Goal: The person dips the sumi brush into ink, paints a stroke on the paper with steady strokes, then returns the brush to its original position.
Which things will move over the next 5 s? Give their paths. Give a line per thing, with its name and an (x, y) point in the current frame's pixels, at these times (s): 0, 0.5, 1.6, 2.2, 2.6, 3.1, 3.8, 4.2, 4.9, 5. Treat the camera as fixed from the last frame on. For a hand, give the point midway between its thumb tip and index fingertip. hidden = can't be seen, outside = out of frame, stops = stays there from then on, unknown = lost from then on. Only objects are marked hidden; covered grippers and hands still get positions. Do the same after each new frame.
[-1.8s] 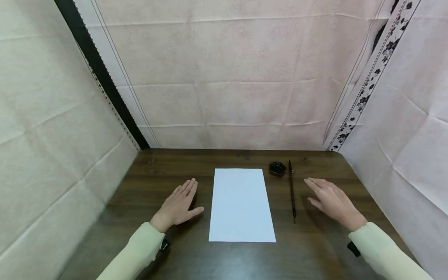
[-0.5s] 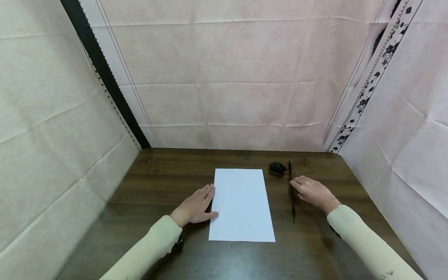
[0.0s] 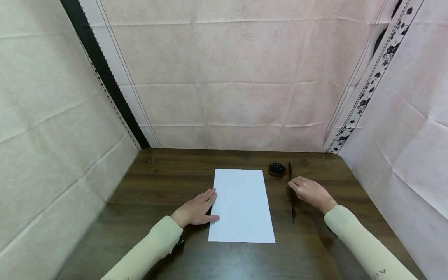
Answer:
dark sumi calligraphy brush: (292, 191) (292, 191) (292, 191) (291, 190) (291, 189) (294, 180) (297, 160) (300, 147) (306, 135) (306, 135)
right hand: (292, 187) (292, 186) (291, 190) (288, 188) (291, 187) (294, 179) (296, 160) (297, 146) (300, 138) (300, 138)

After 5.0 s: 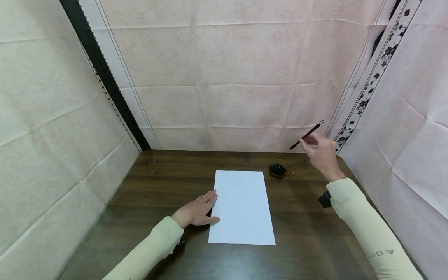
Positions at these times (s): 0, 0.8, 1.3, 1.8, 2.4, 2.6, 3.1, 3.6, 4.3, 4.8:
dark sumi calligraphy brush: (306, 135) (299, 144) (295, 149) (294, 152) (292, 154) (292, 154) (293, 152) (292, 154) (293, 149) (294, 148)
right hand: (300, 139) (294, 149) (290, 154) (287, 157) (286, 159) (285, 159) (287, 157) (286, 159) (288, 153) (290, 152)

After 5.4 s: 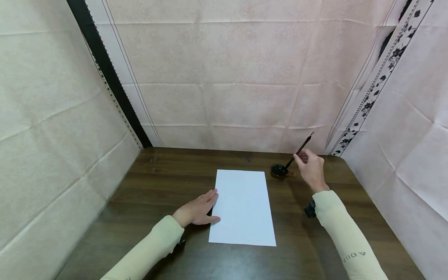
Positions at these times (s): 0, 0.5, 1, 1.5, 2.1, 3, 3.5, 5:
dark sumi calligraphy brush: (299, 151) (299, 152) (298, 148) (297, 150) (299, 151) (299, 151) (300, 152) (287, 134)
right hand: (294, 155) (296, 154) (294, 152) (293, 154) (296, 154) (295, 155) (296, 155) (278, 141)

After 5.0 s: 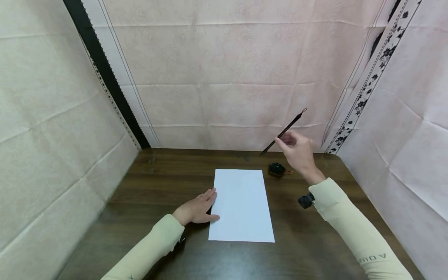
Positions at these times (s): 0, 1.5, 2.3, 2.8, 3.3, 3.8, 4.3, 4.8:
dark sumi calligraphy brush: (283, 132) (248, 161) (240, 172) (233, 175) (230, 176) (233, 176) (238, 176) (244, 176)
right hand: (275, 139) (242, 166) (234, 177) (228, 181) (225, 182) (228, 182) (234, 182) (240, 182)

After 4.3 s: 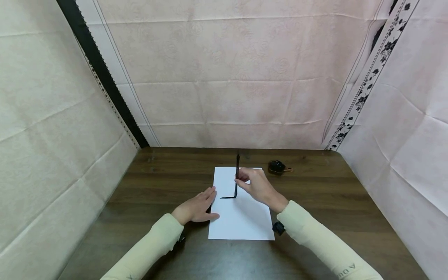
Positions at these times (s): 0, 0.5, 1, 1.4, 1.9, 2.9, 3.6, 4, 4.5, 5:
dark sumi calligraphy brush: (237, 175) (243, 175) (249, 175) (252, 175) (256, 175) (283, 150) (300, 142) (297, 158) (295, 169) (293, 178)
right hand: (233, 181) (239, 181) (245, 182) (249, 181) (254, 181) (278, 157) (297, 148) (295, 156) (293, 168) (294, 176)

